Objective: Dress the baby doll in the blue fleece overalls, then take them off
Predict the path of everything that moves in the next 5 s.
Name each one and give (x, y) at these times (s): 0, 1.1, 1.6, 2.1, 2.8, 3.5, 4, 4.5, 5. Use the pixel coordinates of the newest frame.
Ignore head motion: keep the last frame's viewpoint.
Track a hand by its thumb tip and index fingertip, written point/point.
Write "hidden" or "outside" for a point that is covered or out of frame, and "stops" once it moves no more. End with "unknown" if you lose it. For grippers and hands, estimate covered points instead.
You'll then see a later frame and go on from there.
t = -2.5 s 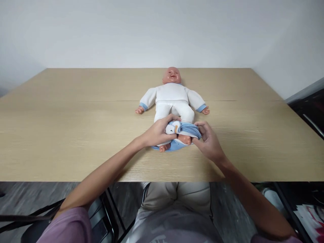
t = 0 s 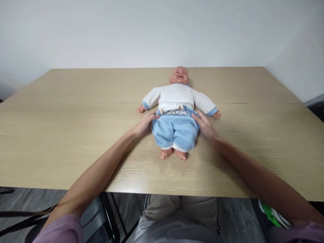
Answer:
baby doll in white top: (177, 105) (177, 110) (177, 116) (176, 116) (176, 117) (175, 118) (175, 121) (176, 118) (176, 121)
left hand: (163, 116)/(164, 116) (158, 111)/(160, 113) (159, 112)/(154, 114) unknown

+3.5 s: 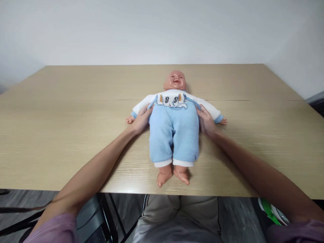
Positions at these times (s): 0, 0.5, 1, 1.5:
right hand: (194, 106)/(192, 107) (193, 112)/(200, 118) (196, 106)/(193, 106) (196, 108)/(196, 111)

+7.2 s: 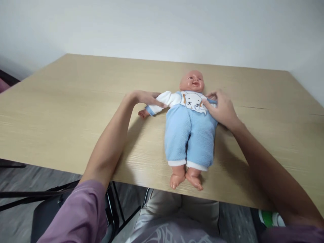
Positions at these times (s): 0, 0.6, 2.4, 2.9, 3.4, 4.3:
left hand: (167, 109)/(166, 104) (181, 95)/(177, 87) (208, 98)/(202, 101) (203, 91)/(198, 95) (201, 97)/(202, 92) (182, 96)/(178, 94)
right hand: (203, 102)/(206, 99) (228, 126)/(234, 118) (219, 99)/(215, 107) unknown

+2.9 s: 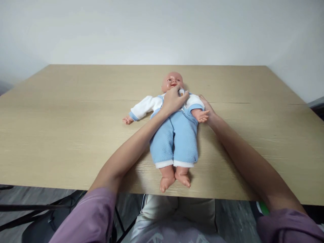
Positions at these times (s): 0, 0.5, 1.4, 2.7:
left hand: (186, 92)/(181, 96) (185, 97)/(185, 92) (165, 99)/(161, 97) (156, 111)/(152, 113)

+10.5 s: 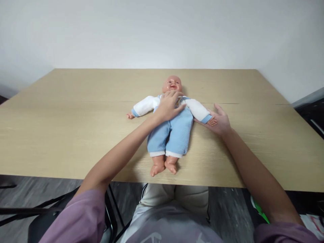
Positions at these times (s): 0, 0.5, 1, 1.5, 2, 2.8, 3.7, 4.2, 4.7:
baby doll in white top: (172, 117) (172, 117) (175, 116) (198, 215) outside outside outside outside outside
blue fleece overalls: (171, 128) (171, 126) (175, 126) outside (196, 229) (197, 241) (197, 242) (196, 236) (194, 232)
left hand: (185, 105)/(184, 97) (147, 103)/(143, 105) unknown
right hand: (213, 102)/(199, 106) (199, 109)/(196, 110) (186, 112)/(193, 104) outside/(250, 226) outside outside (159, 203)/(160, 201) unknown

